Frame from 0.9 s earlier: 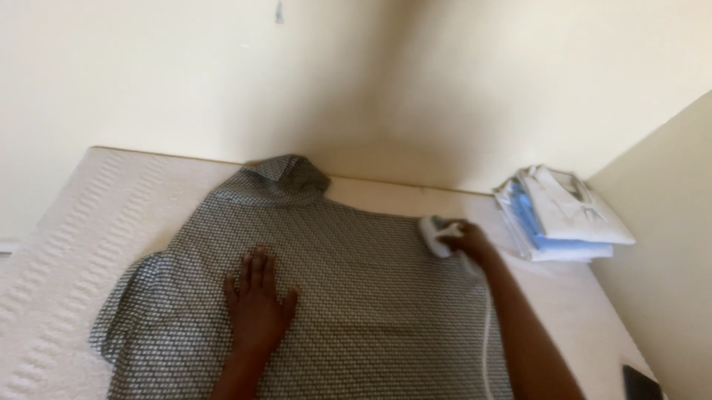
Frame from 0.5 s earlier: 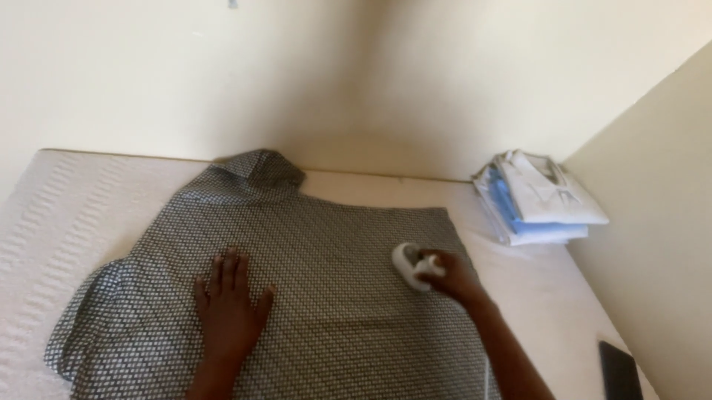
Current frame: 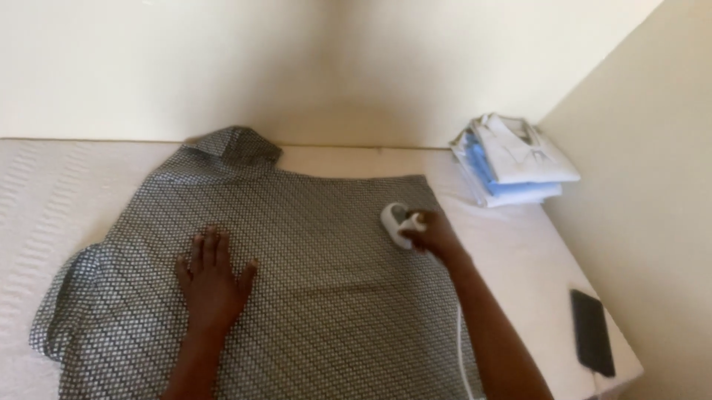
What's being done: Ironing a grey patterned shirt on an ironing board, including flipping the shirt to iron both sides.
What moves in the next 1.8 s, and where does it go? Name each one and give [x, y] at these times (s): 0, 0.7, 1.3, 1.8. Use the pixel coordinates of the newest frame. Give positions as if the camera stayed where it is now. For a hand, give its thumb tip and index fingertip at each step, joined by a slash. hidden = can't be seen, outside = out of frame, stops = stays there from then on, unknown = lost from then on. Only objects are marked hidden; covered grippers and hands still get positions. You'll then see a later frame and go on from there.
small white handheld iron: [400, 224] [449, 281] outside [425, 314]
left hand: [254, 261]/[221, 234] [255, 320]/[230, 286] [263, 372]/[226, 342] [204, 391]/[155, 359]
right hand: [402, 234]/[408, 214] [449, 292]/[458, 271] outside [427, 329]/[432, 292]

